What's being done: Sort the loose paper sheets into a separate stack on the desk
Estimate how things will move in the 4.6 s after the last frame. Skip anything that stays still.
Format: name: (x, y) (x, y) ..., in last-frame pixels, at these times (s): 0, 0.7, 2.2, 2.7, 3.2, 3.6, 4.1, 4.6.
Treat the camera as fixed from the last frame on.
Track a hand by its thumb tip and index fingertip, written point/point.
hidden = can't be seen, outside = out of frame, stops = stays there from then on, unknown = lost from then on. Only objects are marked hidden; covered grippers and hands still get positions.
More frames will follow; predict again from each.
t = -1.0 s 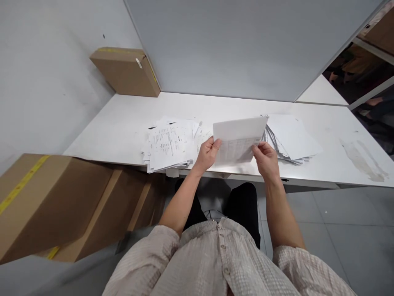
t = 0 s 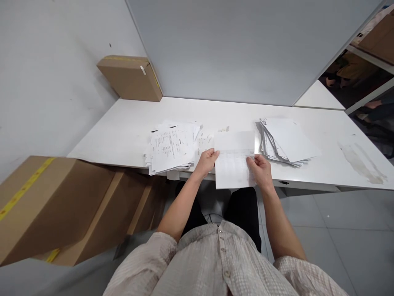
white sheet with faint printed table: (235, 160) (237, 164) (181, 146) stops
white sheet with thin printed lines: hidden hidden hidden hidden hidden (291, 139) (285, 136) (250, 136)
right hand: (249, 158)/(249, 159) (248, 162)/(251, 165) (193, 137)/(196, 138) (276, 139)/(288, 131) (279, 138)/(279, 142) (272, 137)/(275, 139) (277, 145)/(273, 144) (275, 139)/(270, 139)

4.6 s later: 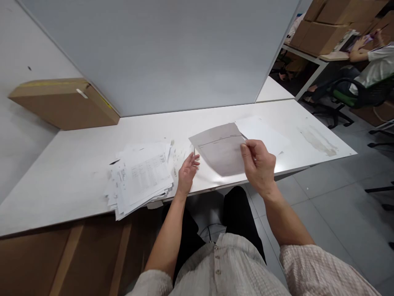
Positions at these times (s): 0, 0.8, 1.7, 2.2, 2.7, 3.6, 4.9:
white sheet with thin printed lines: (220, 149) (210, 169) (211, 169) (194, 167) hidden hidden hidden
white sheet with dark header line: hidden (258, 135) (247, 129) (216, 169) (212, 169) (216, 161) (218, 162)
left hand: (195, 166)/(194, 154) (198, 167)/(201, 164) (196, 165)/(199, 163) (194, 164)/(200, 163) (195, 165)/(201, 163) (191, 167)/(178, 156) (195, 167)/(194, 162)
right hand: (243, 147)/(240, 147) (250, 142)/(252, 141) (263, 136)/(260, 138) (230, 161)/(230, 165) (227, 162)/(227, 164) (232, 154)/(228, 157) (233, 166)/(235, 170)

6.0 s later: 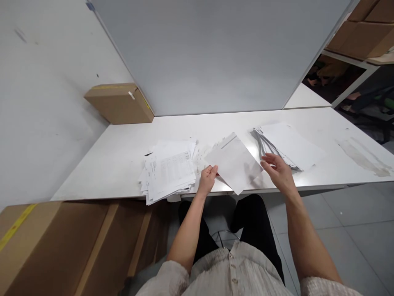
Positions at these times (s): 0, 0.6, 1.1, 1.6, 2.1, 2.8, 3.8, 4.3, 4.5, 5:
white sheet with dark header line: (235, 162) (238, 170) (238, 175) (285, 155) (264, 158) (241, 178) (254, 178) (173, 168) (173, 167) (174, 164)
left hand: (217, 166)/(219, 171) (220, 167)/(223, 168) (220, 167)/(213, 176) (219, 165)/(223, 164) (216, 164)/(217, 162) (215, 163)/(222, 153) (216, 163)/(223, 155) (221, 166)/(223, 155) (217, 165)/(223, 154) (217, 164)/(220, 150)
right hand: (262, 162)/(264, 154) (248, 163)/(251, 167) (248, 168)/(257, 174) (293, 158)/(292, 160) (276, 161)/(271, 162) (248, 170)/(253, 174) (264, 170)/(264, 168) (186, 160)/(192, 159) unknown

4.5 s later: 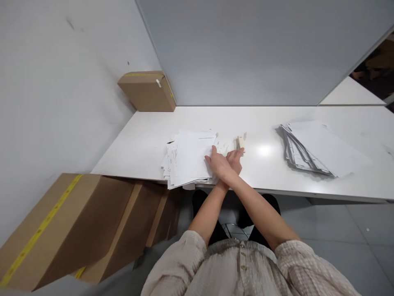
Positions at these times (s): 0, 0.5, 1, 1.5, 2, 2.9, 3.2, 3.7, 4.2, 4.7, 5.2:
small cream stapler: (240, 144) (245, 143) (250, 143) (251, 137) stops
white printed form sheet: hidden hidden (317, 144) (297, 141) (258, 165) (256, 165) (255, 165) hidden hidden hidden hidden
white sheet with text and two black marks: hidden hidden hidden hidden hidden (318, 139) (300, 152) (253, 164) (257, 162) (271, 155) (304, 131)
left hand: (235, 159)/(243, 148) (236, 157)/(242, 144) (235, 156)/(240, 143) (246, 156)/(240, 145) (248, 157)/(249, 153) (247, 156)/(250, 153) (246, 155)/(249, 154) (243, 153)/(247, 156) (243, 152)/(246, 153) (234, 151)/(233, 147) (235, 151)/(233, 147)

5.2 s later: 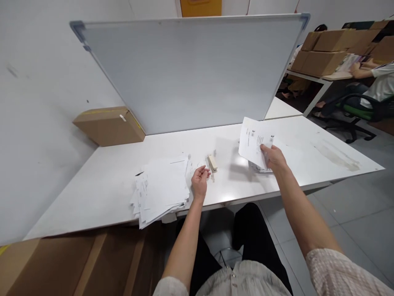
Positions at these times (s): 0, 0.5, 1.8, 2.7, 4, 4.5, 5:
white sheet with text and two black marks: (257, 142) (232, 165) (245, 201) (237, 182) (190, 180) (172, 180) (172, 180)
left hand: (207, 170)/(205, 166) (218, 173)/(203, 158) (224, 192)/(225, 191) (208, 175)/(216, 165) unknown
right hand: (259, 145)/(261, 142) (243, 160)/(241, 164) (253, 191)/(251, 184) (243, 176)/(245, 178) (200, 169)/(202, 175) unknown

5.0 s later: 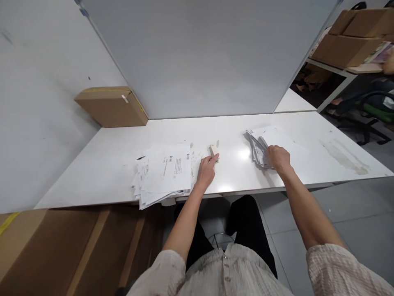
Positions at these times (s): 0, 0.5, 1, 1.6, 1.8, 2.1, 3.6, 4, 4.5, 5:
curled white printed form sheet: (280, 145) (281, 143) (229, 172) (231, 171) (231, 172) (231, 172) hidden hidden hidden hidden
plain white sheet: hidden hidden hidden (277, 145) (277, 146) (273, 145) (226, 167) (236, 163) (237, 166) (237, 168)
left hand: (209, 166)/(217, 155) (214, 164)/(213, 152) (217, 169)/(219, 163) (217, 167)/(219, 163) (217, 167)/(219, 163) (217, 167)/(219, 161) (213, 162)/(217, 160) (212, 163)/(209, 156) (215, 164)/(216, 162) (215, 163)/(216, 165)
right hand: (269, 148)/(268, 151) (279, 146)/(276, 147) (250, 153)/(251, 155) (268, 145)/(268, 147) (265, 147)/(265, 150) (275, 141)/(274, 141) (238, 158)/(239, 158) (250, 158)/(252, 161) (247, 159)/(251, 164) (247, 160)/(252, 164)

